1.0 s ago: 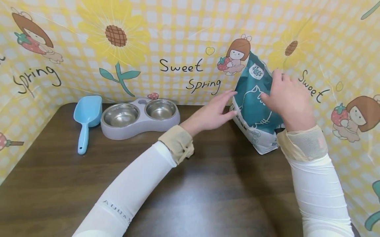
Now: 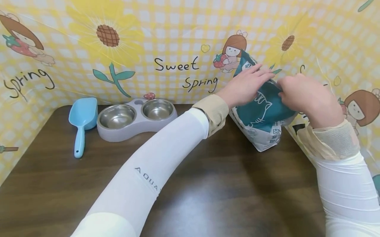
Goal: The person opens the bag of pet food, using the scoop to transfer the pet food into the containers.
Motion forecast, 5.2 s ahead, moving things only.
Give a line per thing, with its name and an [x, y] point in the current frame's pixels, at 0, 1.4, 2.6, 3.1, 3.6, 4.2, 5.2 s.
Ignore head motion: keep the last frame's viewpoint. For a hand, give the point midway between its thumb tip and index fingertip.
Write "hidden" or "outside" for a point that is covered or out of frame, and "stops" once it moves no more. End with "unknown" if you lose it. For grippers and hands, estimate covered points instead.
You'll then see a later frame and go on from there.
teal and white pet food bag: [261, 109] [243, 108] [238, 109] stops
left hand: [259, 82] [229, 78] [230, 84] [230, 77] [223, 71] [236, 81] [232, 82]
right hand: [273, 92] [249, 93] [247, 94] [248, 87] [242, 87] [243, 84] [247, 87]

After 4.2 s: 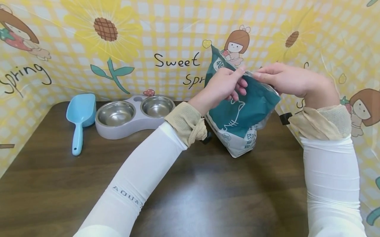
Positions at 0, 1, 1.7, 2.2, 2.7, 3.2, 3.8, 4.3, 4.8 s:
left hand: [239, 78] [235, 80] [233, 79] [230, 80] [227, 86] [226, 87] [224, 76] [219, 70] [215, 71]
right hand: [246, 81] [251, 85] [252, 86] [250, 84] [248, 85] [261, 77] [252, 74] [248, 71] [256, 68]

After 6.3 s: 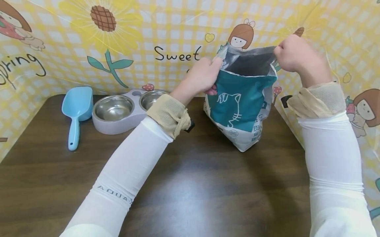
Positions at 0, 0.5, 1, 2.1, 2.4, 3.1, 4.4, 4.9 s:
teal and white pet food bag: [241, 99] [243, 101] [232, 110] [227, 111] [225, 111] [222, 113] [218, 115] [218, 114]
left hand: [212, 69] [208, 95] [197, 109] [186, 115] [180, 113] [182, 118] [180, 120] [176, 121]
right hand: [276, 55] [263, 68] [243, 108] [240, 124] [238, 127] [235, 131] [238, 122] [241, 120]

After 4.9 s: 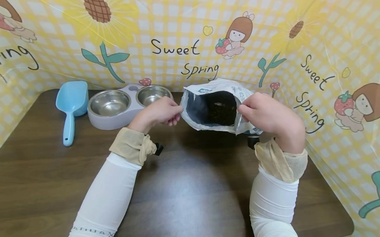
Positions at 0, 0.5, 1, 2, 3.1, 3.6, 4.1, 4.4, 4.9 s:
light blue plastic scoop: [71, 105] [71, 105] [71, 105] [71, 105] [72, 106] [68, 106] [63, 106] [57, 93] [64, 70]
left hand: [174, 115] [177, 115] [178, 113] [77, 85] [67, 123] unknown

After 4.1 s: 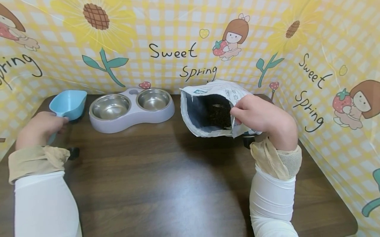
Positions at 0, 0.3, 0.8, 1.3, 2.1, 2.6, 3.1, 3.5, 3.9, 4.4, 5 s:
light blue plastic scoop: [65, 110] [59, 98] [64, 76] [92, 73] [135, 90] [159, 115] [180, 118] [187, 112] [191, 113] [197, 114] [199, 114]
left hand: [59, 123] [59, 111] [63, 99] [75, 102] [104, 112] [132, 129] [155, 130] [161, 125] [165, 127] [172, 128] [174, 124]

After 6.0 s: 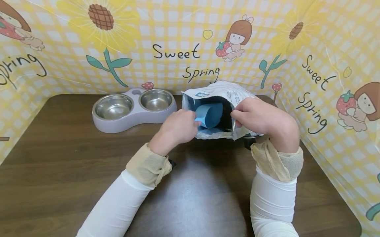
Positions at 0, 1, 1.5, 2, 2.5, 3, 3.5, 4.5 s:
light blue plastic scoop: [207, 116] [208, 119] [206, 119] [207, 120] [208, 117] [203, 113] [197, 114] [178, 114]
left hand: [192, 126] [190, 127] [190, 126] [189, 128] [187, 123] [178, 119] [169, 119] [145, 120]
right hand: [234, 117] [231, 118] [229, 119] [224, 121] [229, 120] [229, 119] [232, 118] [233, 118]

